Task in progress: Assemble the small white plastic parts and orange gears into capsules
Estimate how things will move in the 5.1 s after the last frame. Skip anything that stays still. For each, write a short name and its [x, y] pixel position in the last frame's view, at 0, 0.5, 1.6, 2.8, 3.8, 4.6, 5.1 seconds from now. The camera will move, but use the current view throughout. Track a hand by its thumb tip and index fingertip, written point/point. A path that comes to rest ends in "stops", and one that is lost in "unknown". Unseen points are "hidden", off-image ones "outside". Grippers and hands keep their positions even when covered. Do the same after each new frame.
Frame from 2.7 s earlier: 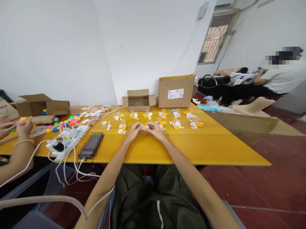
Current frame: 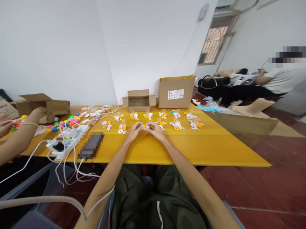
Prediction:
clear capsule with orange gear and white cap: [145, 127] [145, 127] [145, 128] [145, 129] [145, 130] [144, 132] [154, 141]
right hand: [142, 129]/[144, 127] [142, 129]/[144, 127] [142, 130]/[144, 128] [142, 130]/[144, 129] [142, 129]/[143, 132] [141, 137]/[142, 134] [150, 144]/[154, 144]

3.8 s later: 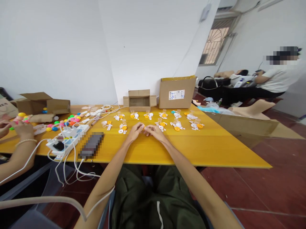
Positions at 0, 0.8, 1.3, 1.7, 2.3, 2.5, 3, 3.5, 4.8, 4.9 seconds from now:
clear capsule with orange gear and white cap: [145, 130] [145, 133] [155, 141] [186, 141] [198, 135] stops
bunch of white parts and orange gear: [162, 126] [162, 126] [162, 126] [162, 126] [162, 126] [162, 126] [158, 126] [150, 128] [149, 131] [149, 131]
left hand: [145, 125]/[144, 129] [146, 126]/[144, 130] [146, 127]/[143, 131] [146, 128]/[143, 132] [145, 128]/[142, 132] [145, 128]/[142, 132] [145, 128]/[142, 131] [144, 127]/[142, 129] [147, 133]/[147, 127] [147, 134]/[148, 130]
right hand: [143, 129]/[143, 132] [141, 138]/[142, 134] [150, 145]/[154, 145] [178, 142]/[183, 143] [173, 136]/[177, 126] [156, 128]/[159, 119] [151, 125]/[154, 119] [145, 130]/[145, 122] [150, 121]/[148, 119] [154, 121]/[152, 118]

